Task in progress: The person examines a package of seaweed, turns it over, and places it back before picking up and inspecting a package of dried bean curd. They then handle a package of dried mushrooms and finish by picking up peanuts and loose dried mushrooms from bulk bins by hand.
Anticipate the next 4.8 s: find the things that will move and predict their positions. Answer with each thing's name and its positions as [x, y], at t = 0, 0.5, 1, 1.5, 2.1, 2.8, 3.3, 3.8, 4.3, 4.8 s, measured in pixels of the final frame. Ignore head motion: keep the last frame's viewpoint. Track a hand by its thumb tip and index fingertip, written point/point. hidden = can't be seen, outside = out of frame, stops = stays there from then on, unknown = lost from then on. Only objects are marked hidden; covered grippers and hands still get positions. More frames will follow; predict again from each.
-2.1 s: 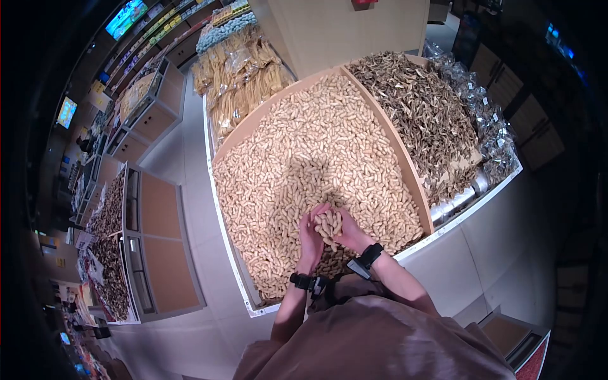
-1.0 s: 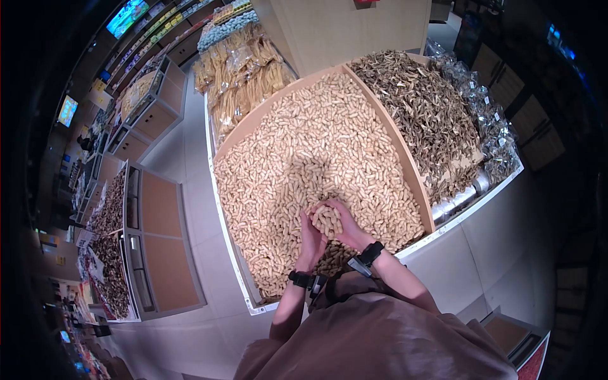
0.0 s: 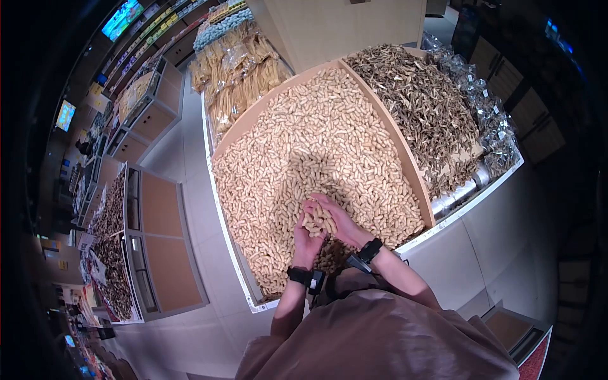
handful of peanuts in shells: [318, 219] [320, 221] [318, 226] [313, 220] [321, 217] [324, 211] [316, 216] [320, 215] [311, 229] [304, 252]
left hand: [301, 214]/[311, 208] [304, 215]/[316, 210] [304, 215]/[314, 210] [298, 208]/[308, 206] [301, 201]/[312, 199] [306, 205]/[315, 197] [299, 210]/[310, 201] [294, 209]/[301, 207] [293, 217]/[300, 212] [297, 242]/[301, 241]
right hand: [323, 202]/[311, 197] [320, 205]/[310, 198] [320, 202]/[307, 200] [334, 194]/[325, 196] [325, 204]/[316, 206] [335, 191]/[321, 197] [329, 194]/[315, 200] [345, 188]/[328, 195] [338, 209]/[333, 214] [331, 236]/[322, 235]

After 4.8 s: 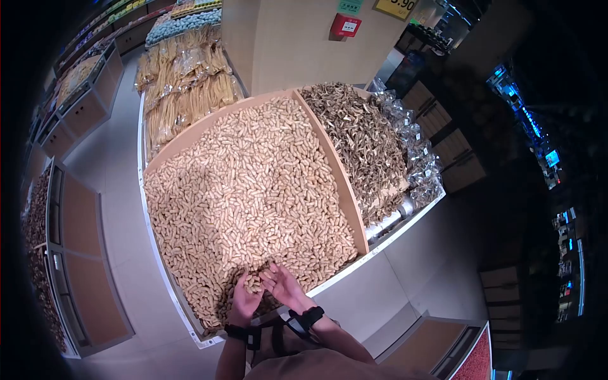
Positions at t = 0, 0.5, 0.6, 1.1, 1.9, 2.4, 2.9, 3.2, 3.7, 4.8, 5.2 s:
left hand: [245, 273]/[250, 273] [273, 270]/[277, 263] [279, 264]/[282, 257] [363, 231]/[363, 230] [381, 172]/[375, 169] [379, 166]/[373, 160] [378, 152]/[373, 148] [376, 153]/[372, 149] [379, 151]/[376, 148] [387, 181]/[382, 178] [381, 182]/[376, 181]
right hand: [280, 266]/[270, 266] [326, 264]/[315, 261] [342, 260]/[332, 257] [430, 246]/[424, 243] [441, 198]/[437, 198] [408, 183]/[403, 179] [398, 160]/[393, 153] [391, 158]/[386, 152] [389, 148]/[385, 145] [395, 172]/[392, 171] [384, 172]/[380, 166]

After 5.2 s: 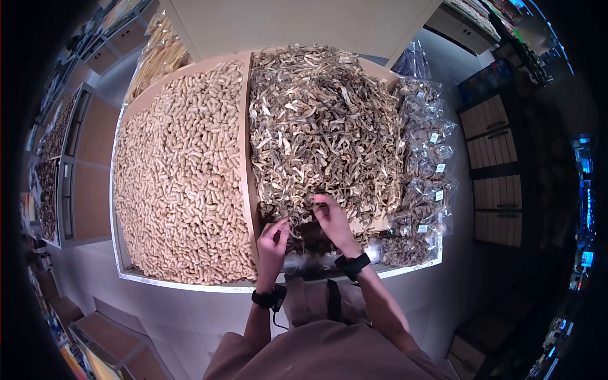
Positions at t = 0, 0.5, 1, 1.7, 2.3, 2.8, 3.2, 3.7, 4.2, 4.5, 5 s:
dried mushroom strip: [284, 229] [286, 236] [291, 227] [303, 257] [314, 286] [292, 309] [284, 320] [294, 315] [305, 324] [316, 323] [303, 304]
long-stemmed dried mushroom: hidden [317, 191] [325, 201] [323, 252] [324, 291] [298, 317] [298, 322] [310, 317] [323, 320] [330, 326] [330, 325]
left hand: [287, 227]/[286, 220] [295, 235]/[292, 229] [298, 228]/[294, 223] [315, 259]/[311, 242] [320, 288]/[315, 278] [288, 302]/[290, 293] [272, 304]/[284, 306] [282, 298]/[301, 297] [287, 307]/[310, 315] [297, 308]/[312, 304] [290, 301]/[291, 283]
right hand: [315, 209]/[317, 196] [313, 194]/[319, 190] [323, 198]/[327, 196] [329, 260]/[328, 247] [328, 292]/[326, 283] [300, 313]/[299, 304] [301, 319]/[298, 312] [317, 315]/[316, 308] [328, 317]/[330, 312] [337, 326]/[333, 315] [335, 328]/[332, 315]

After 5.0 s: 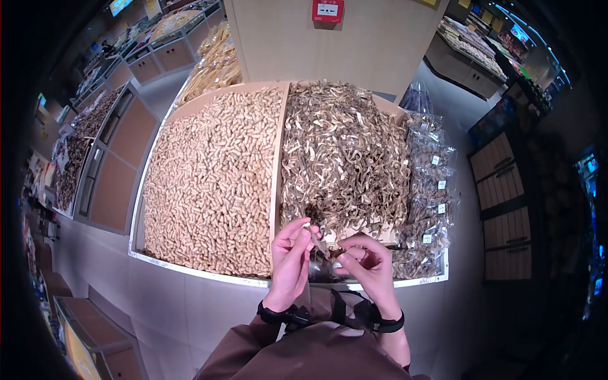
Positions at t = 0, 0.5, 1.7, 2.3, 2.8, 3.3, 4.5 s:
dried mushroom strip: [314, 238] [303, 250] [327, 236] [331, 249] [331, 255] [330, 257] hidden
long-stemmed dried mushroom: [336, 254] [341, 251] [349, 257] [351, 271] [351, 279] [351, 279] [357, 261]
left hand: [304, 232]/[307, 217] [314, 263]/[305, 238] [345, 239]/[344, 225] [355, 254]/[350, 240] [350, 263]/[345, 247] [352, 266]/[343, 250] [349, 258]/[334, 206]
right hand: [341, 258]/[339, 243] [346, 279]/[354, 263] [354, 288]/[360, 270] [352, 304]/[354, 291] [351, 315]/[357, 300] [354, 314]/[361, 300] [358, 276]/[363, 260]

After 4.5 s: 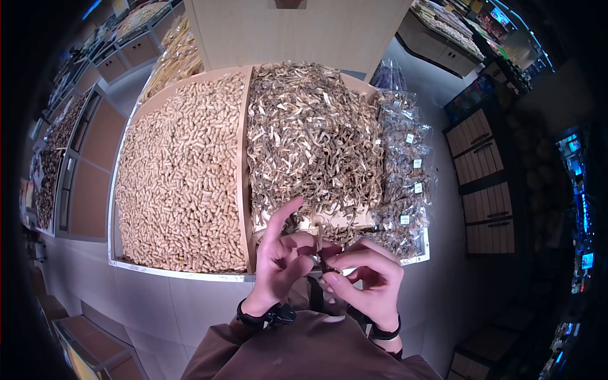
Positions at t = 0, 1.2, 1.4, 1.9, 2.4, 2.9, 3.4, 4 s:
left hand: [314, 259]/[295, 201] [324, 273]/[309, 265] [323, 276]/[310, 266] [317, 275]/[306, 266] [273, 201]/[275, 200] [273, 190]/[276, 188] [275, 185]/[277, 179] [284, 215]/[284, 207]
right hand: [326, 278]/[329, 261] [324, 270]/[321, 247] [327, 271]/[322, 250] [326, 274]/[321, 258] [307, 247]/[306, 230] [314, 256]/[316, 239] [321, 261]/[326, 245] [330, 255]/[332, 245]

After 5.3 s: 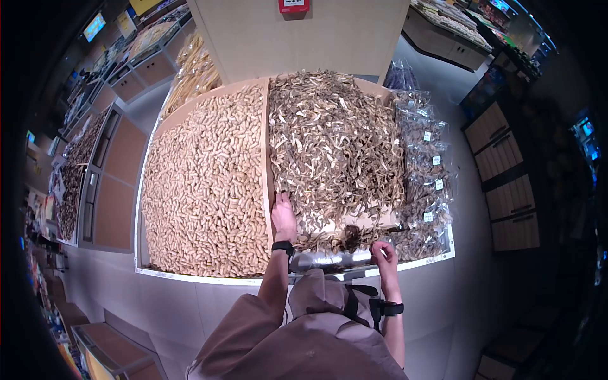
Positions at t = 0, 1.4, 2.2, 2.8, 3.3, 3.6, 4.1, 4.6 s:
small tan dried mushroom piece: hidden [348, 274] [337, 287] [340, 282] [337, 278] [337, 276] [344, 270] [345, 273]
left hand: [284, 205]/[285, 197] [340, 285]/[339, 267] [336, 299]/[327, 280] [334, 287]/[330, 274] [329, 273]/[323, 272] [329, 269]/[325, 268] [332, 270]/[333, 262] [333, 268]/[335, 261]
right hand: [375, 248]/[374, 246] [343, 283]/[353, 262] [340, 294]/[349, 284] [340, 288]/[349, 265] [337, 287]/[342, 264] [335, 286]/[341, 264] [343, 278]/[352, 260] [346, 278]/[353, 258]

